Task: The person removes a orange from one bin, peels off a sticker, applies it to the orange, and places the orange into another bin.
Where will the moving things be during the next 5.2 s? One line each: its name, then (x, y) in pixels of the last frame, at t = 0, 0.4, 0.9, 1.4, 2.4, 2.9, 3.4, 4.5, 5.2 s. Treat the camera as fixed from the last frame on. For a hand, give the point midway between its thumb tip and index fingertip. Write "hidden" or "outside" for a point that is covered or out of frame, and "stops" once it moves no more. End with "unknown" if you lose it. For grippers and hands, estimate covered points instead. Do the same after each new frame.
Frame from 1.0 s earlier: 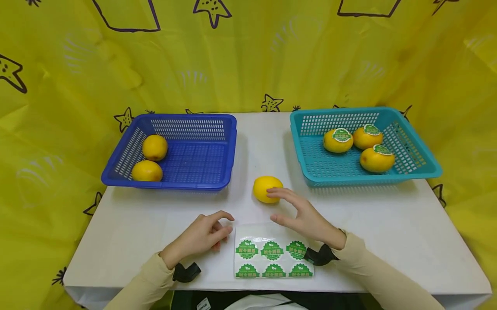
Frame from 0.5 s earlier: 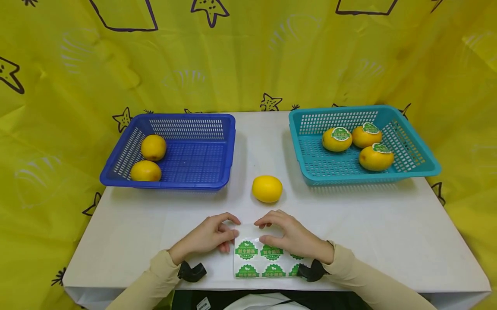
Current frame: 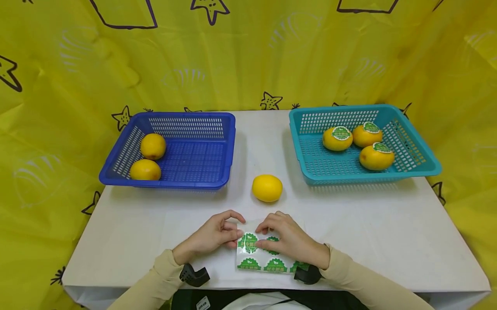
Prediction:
round green sticker: (249, 243) (252, 243) (255, 234) (262, 221) (269, 186) stops
left hand: (247, 231) (248, 230) (242, 223) (257, 221) (263, 187) (261, 188) (261, 189) (269, 189) (272, 192)
right hand: (260, 240) (262, 238) (268, 231) (274, 219) (283, 188) (283, 188) (282, 189) (289, 198) (403, 172)

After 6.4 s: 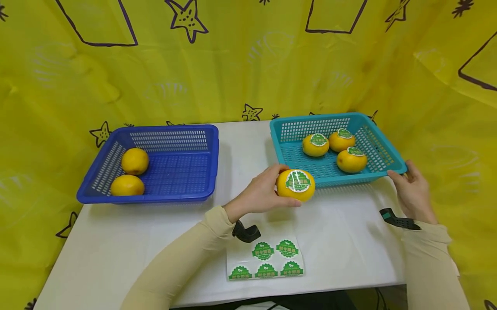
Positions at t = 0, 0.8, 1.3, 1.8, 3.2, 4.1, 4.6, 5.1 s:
orange: (296, 186) (319, 144) (300, 142) hidden (292, 151) stops
round green sticker: (297, 181) (321, 139) (304, 136) hidden (295, 147) stops
left hand: (300, 186) (321, 143) (305, 146) unknown
right hand: (405, 166) (407, 166) (406, 166) (406, 165) (406, 166) (365, 166) (277, 178) (217, 177)

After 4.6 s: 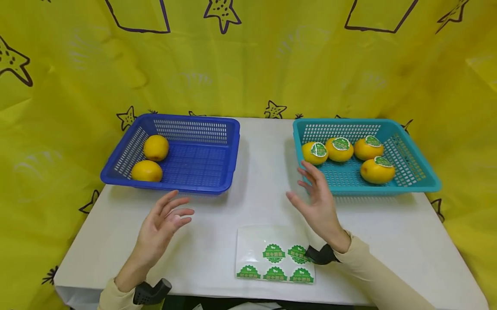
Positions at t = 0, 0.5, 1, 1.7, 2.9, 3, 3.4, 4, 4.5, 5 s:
orange: (147, 172) (147, 172) (147, 172) (144, 171) (144, 162) (147, 162) (189, 176) (266, 201) (269, 197) (267, 196)
left hand: (180, 204) (94, 188) (89, 173) (106, 163) (110, 165) stops
right hand: (300, 180) (238, 173) (174, 154) (149, 166) (148, 157) (151, 157) (194, 171) (274, 197) (276, 194) (274, 191)

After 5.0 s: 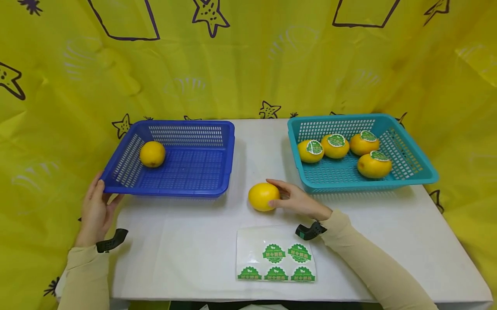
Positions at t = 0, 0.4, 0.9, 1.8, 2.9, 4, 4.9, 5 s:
round green sticker: (273, 253) (273, 253) (273, 253) (273, 253) (272, 252) (272, 238) (267, 206) (267, 201)
white sticker sheet: (275, 254) (275, 254) (275, 254) (275, 254) (273, 251) (271, 244) stops
left hand: (102, 176) (93, 178) (185, 195) (242, 230) (248, 230) (242, 229) (258, 209) (259, 203)
right hand: (271, 192) (272, 192) (283, 199) (279, 243) (274, 247) (282, 230) (281, 210) (281, 206)

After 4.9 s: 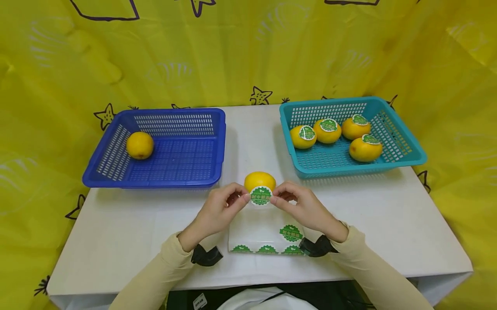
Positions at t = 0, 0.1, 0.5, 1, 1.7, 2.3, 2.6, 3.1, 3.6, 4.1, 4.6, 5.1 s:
round green sticker: (261, 195) (261, 191) (262, 182) (262, 183) (262, 185) (262, 184) (262, 185) (262, 185) (262, 185) (262, 185) (262, 185) (263, 181)
left hand: (252, 199) (253, 193) (256, 184) (254, 186) (254, 187) (254, 188) (250, 189) (248, 192) (253, 188) (257, 185) (262, 185) (265, 185)
right hand: (275, 199) (275, 195) (275, 185) (276, 186) (276, 189) (276, 190) (280, 192) (350, 178) (414, 157) (430, 150) (425, 153) (426, 153)

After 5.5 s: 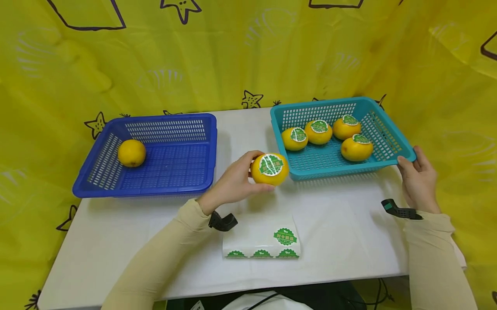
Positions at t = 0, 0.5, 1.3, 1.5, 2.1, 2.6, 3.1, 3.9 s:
orange: (269, 170) (315, 139) (328, 149) (327, 150) (328, 150) (328, 152) (326, 157) (326, 157)
round green sticker: (271, 165) (316, 131) (334, 143) (335, 144) (334, 143) (333, 146) (331, 153) (331, 153)
left hand: (274, 171) (317, 140) (332, 155) (331, 157) (333, 156) (332, 159) (327, 152) (309, 155)

